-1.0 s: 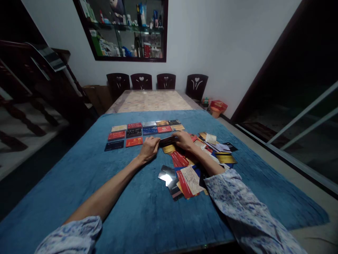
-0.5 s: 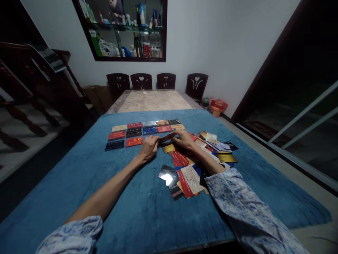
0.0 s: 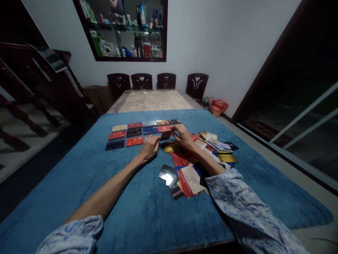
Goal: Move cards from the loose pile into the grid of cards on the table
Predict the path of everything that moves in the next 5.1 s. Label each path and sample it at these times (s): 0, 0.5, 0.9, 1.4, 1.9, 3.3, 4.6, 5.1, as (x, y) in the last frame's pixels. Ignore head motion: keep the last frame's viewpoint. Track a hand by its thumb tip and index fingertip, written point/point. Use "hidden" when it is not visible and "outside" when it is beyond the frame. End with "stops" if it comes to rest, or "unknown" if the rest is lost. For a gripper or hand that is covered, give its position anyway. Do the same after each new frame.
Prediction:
gold card: (166, 135) (163, 136) (165, 143) (164, 139) (164, 139) (165, 139) (163, 123) (162, 122)
left hand: (158, 141)/(161, 140) (159, 140)/(161, 138) (159, 141)/(161, 142) (156, 142)/(159, 138) (156, 144)/(159, 137) (160, 144)/(161, 136) (159, 127)/(160, 124) (158, 125)/(158, 123)
right hand: (171, 132)/(169, 132) (164, 136)/(162, 134) (165, 137)/(163, 138) (171, 138)/(167, 135) (172, 140)/(168, 135) (172, 142)/(168, 135) (170, 126)/(168, 124) (168, 124)/(165, 121)

